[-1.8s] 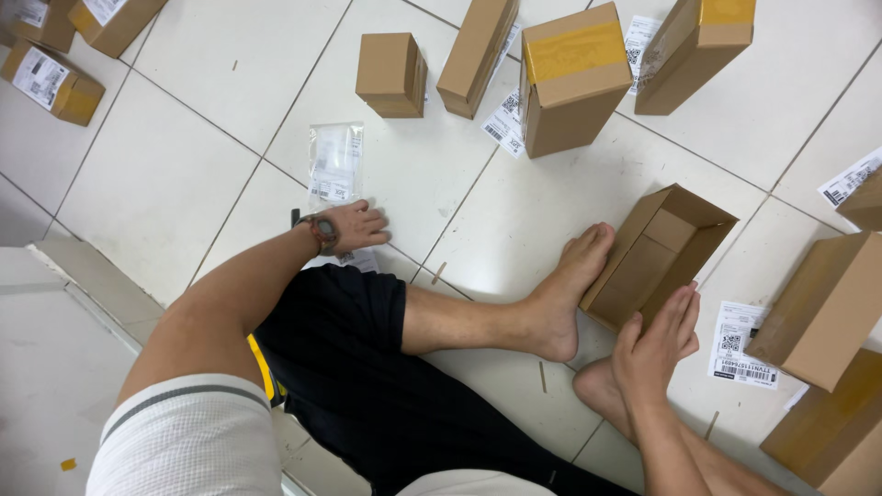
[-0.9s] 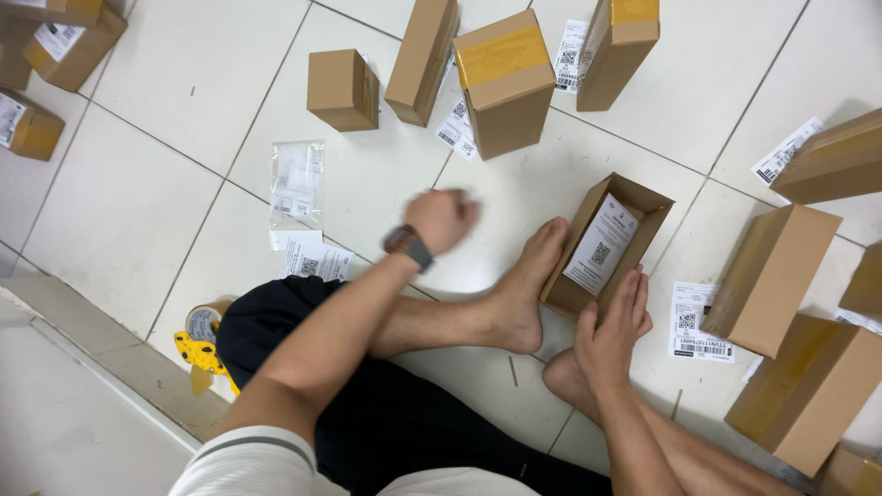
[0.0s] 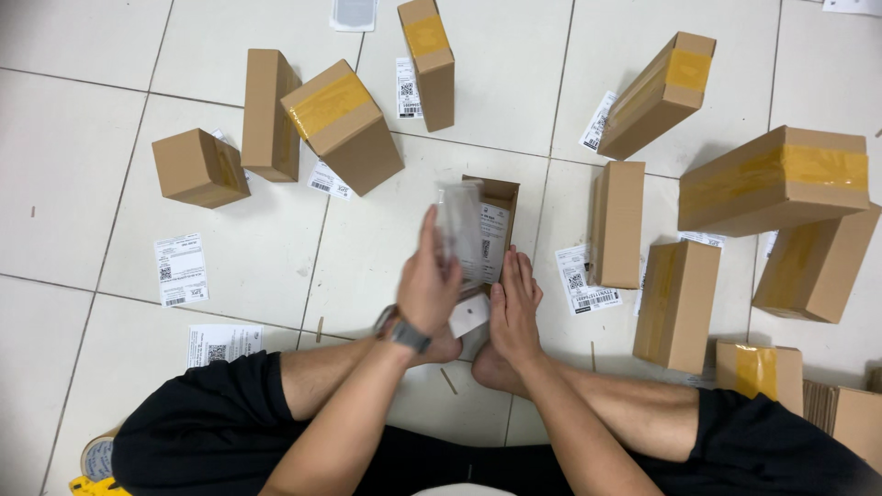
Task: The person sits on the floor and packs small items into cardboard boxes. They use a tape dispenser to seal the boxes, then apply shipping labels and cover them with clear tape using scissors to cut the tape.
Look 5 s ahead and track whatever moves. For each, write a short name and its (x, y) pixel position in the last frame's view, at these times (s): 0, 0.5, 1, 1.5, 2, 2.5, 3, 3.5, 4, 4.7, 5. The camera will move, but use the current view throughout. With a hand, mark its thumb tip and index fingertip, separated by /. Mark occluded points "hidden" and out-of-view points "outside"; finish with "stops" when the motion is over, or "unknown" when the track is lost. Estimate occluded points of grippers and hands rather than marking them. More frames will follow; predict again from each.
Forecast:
small cardboard box: (488, 234) (482, 248) (483, 244) (490, 243) (485, 235) (485, 218) (485, 218) (481, 222) (463, 269) (486, 218) (472, 263)
item in clear plastic sleeve: (463, 251) (479, 243) hidden hidden hidden hidden hidden hidden hidden hidden hidden
yellow tape dispenser with brown tape: (99, 468) (99, 468) (99, 468) (99, 468) (99, 468) (436, 298) (482, 305) (439, 329) (436, 354) (428, 321) (441, 336)
left hand: (458, 265)/(425, 212) (479, 306)/(468, 289) (503, 213)/(488, 171) (454, 219)/(445, 211) (460, 198)/(468, 200) (463, 194)/(468, 197) (459, 177)/(470, 183) (455, 179)/(468, 186) (447, 166)/(469, 184) (447, 177)/(473, 192) (454, 176)/(455, 170)
right hand: (498, 287)/(512, 253) (506, 246)/(488, 200) (488, 248)/(512, 189) (472, 256)/(491, 208) (475, 233)/(500, 194) (489, 239)/(452, 262) (495, 253)/(496, 231) (502, 172)/(519, 137) (504, 303)/(479, 246) (480, 289)/(479, 212) (510, 281)/(489, 243)

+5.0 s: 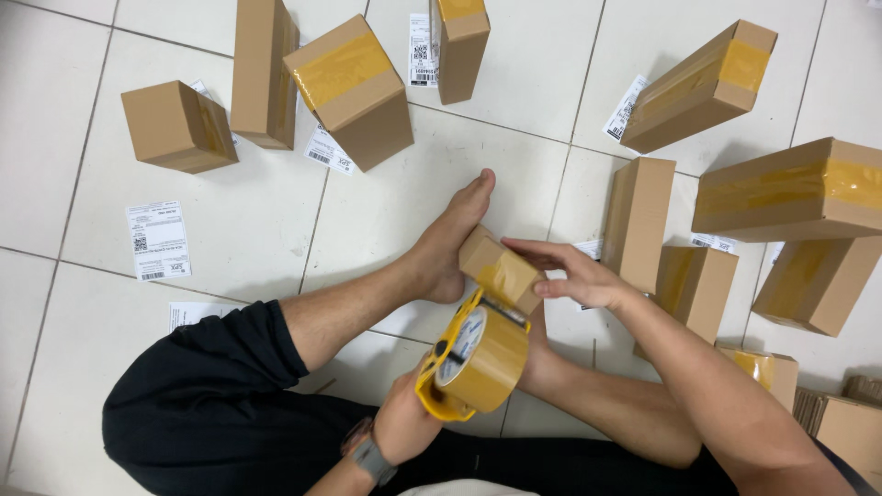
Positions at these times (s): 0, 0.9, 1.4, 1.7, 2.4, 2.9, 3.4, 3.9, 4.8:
small cardboard box: (500, 271) (498, 272) (522, 212) (558, 205) (371, 193) (132, 260) (93, 263) (99, 261) (368, 246)
yellow tape dispenser with brown tape: (475, 361) (469, 354) (475, 324) (252, 274) (90, 433) stops
left hand: (497, 182)/(487, 166) (470, 181)/(482, 192) (471, 360)/(462, 329) (300, 352)/(296, 349) (99, 386)/(23, 382) (119, 266)/(97, 265) (151, 307)/(104, 297) (251, 336)/(219, 316) (212, 280)/(228, 242)
right hand: (539, 291)/(511, 243) (532, 289)/(508, 236) (591, 172)/(541, 167) (630, 183)/(575, 155) (448, 168)/(407, 119) (403, 243)/(380, 219) (518, 267)/(456, 289) (531, 285)/(523, 288) (351, 294)/(378, 258)

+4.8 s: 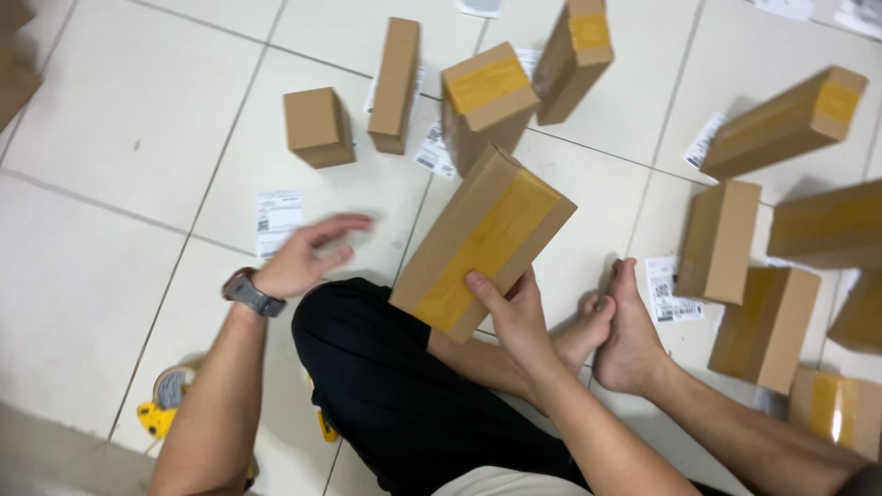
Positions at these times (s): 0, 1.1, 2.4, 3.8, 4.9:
small cardboard box: (482, 244) (547, 255) stops
white shipping label: (278, 223) (536, 271) (592, 246) stops
left hand: (359, 257)/(371, 227) (511, 305)/(523, 275) (619, 275)/(610, 242) (569, 276)/(569, 266) (641, 323)/(646, 233)
right hand: (480, 282)/(495, 255) (682, 430)/(671, 430) (624, 324)/(621, 297) (626, 333)/(615, 309) (626, 334)/(622, 305)

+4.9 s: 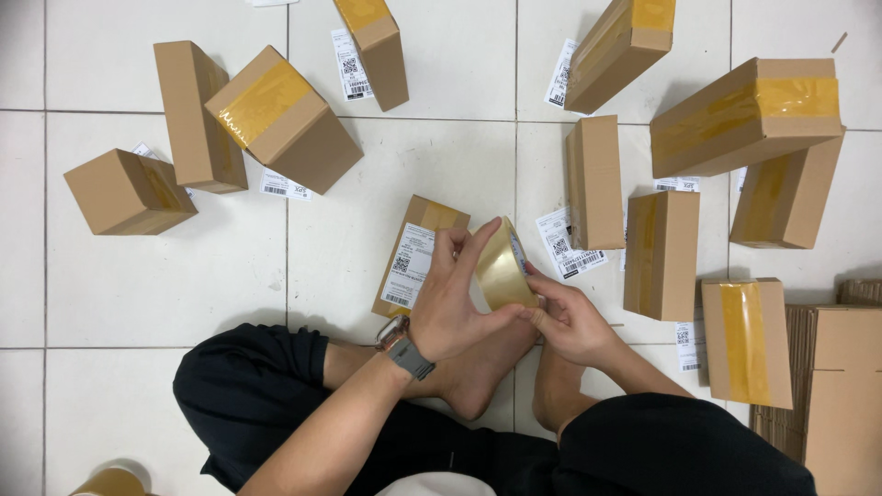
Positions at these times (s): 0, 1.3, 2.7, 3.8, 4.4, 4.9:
roll of clear tape: (506, 266) (505, 276) (485, 292) (496, 300) (516, 276) (526, 288)
left hand: (514, 310)/(489, 218) (476, 272)/(479, 260) (443, 273)/(443, 268) (447, 251)/(407, 214) (517, 316)/(512, 256) (308, 262)/(293, 215)
right hand: (523, 312)/(512, 281) (535, 316)/(514, 298) (513, 334)/(504, 305) (503, 333)/(504, 301) (571, 269)/(518, 266) (563, 281)/(527, 275)

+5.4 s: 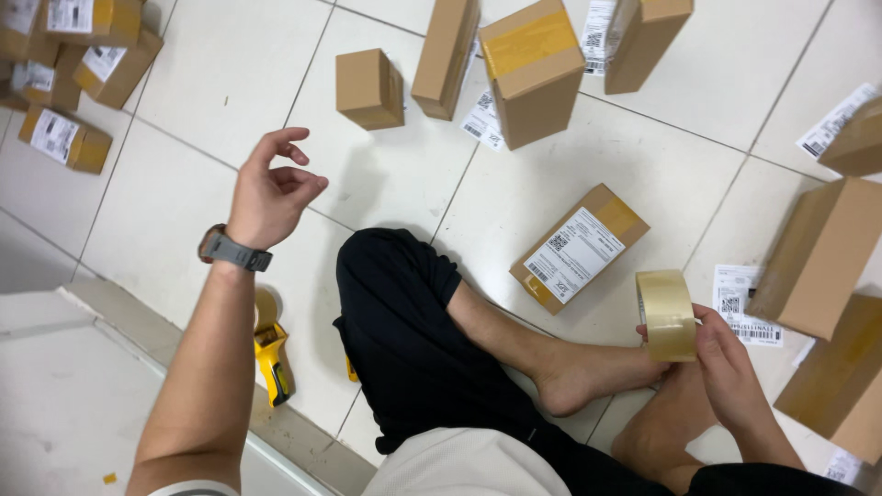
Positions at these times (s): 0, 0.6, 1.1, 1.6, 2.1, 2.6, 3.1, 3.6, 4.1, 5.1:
roll of clear tape: (666, 316) (671, 314) (670, 327) (686, 300) (674, 295) stops
left hand: (321, 187)/(310, 143) (379, 223)/(365, 183) (563, 256)/(590, 222) (570, 220)/(568, 179) (581, 235)/(583, 196) (569, 224)/(579, 188) (574, 214)/(588, 183) (571, 217)/(567, 190) (574, 208)/(574, 182) (561, 193)/(558, 167)
right hand: (711, 323)/(676, 311) (713, 317)/(675, 305) (676, 338)/(671, 315) (610, 292)/(634, 259) (594, 271)/(616, 224) (582, 277)/(590, 232) (574, 284)/(590, 242) (583, 285)/(581, 248) (562, 292)/(573, 251) (553, 293)/(566, 254)

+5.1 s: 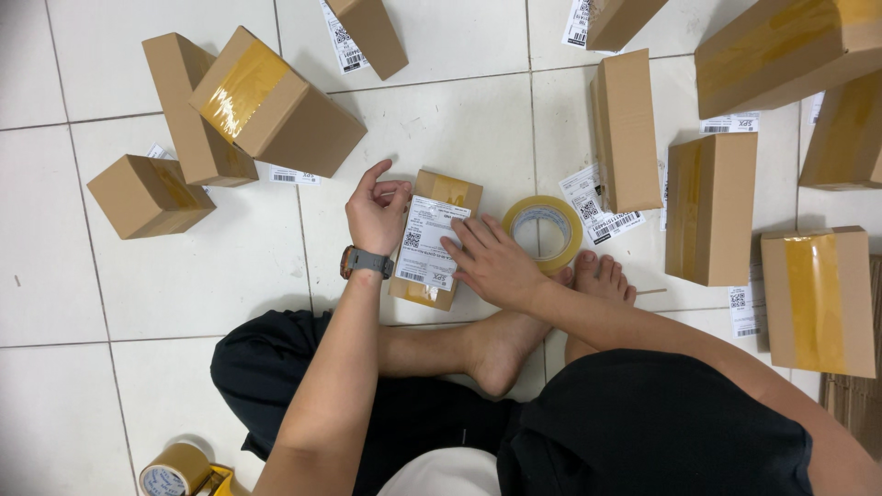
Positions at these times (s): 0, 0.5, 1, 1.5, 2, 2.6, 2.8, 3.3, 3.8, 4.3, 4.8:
white shipping label: (431, 242) (432, 243) (432, 244) (404, 259) (404, 259) (404, 259) (404, 259) (404, 259) (404, 259) (404, 259) hidden
roll of clear tape: (540, 234) (540, 234) (540, 234) (537, 239) (580, 262) (507, 334) (532, 370) (515, 419) (520, 408) (547, 409) (525, 433)
left hand: (407, 186)/(392, 162) (410, 184)/(395, 161) (425, 181)/(423, 183) (494, 231)/(483, 184) (572, 323)/(530, 238) (461, 421)/(433, 423) (457, 457)/(432, 469) (494, 478)/(488, 410) (481, 442)/(470, 404) (475, 421)/(464, 409) (505, 470)/(504, 475)
right hand: (454, 279)/(444, 238) (454, 280)/(447, 242) (457, 281)/(444, 242) (557, 268)/(547, 246) (634, 302)/(619, 267) (575, 303)/(557, 304) (575, 310)/(563, 330) (527, 422)/(540, 327) (527, 415)/(537, 328) (509, 392)/(528, 343) (516, 414)/(529, 357)

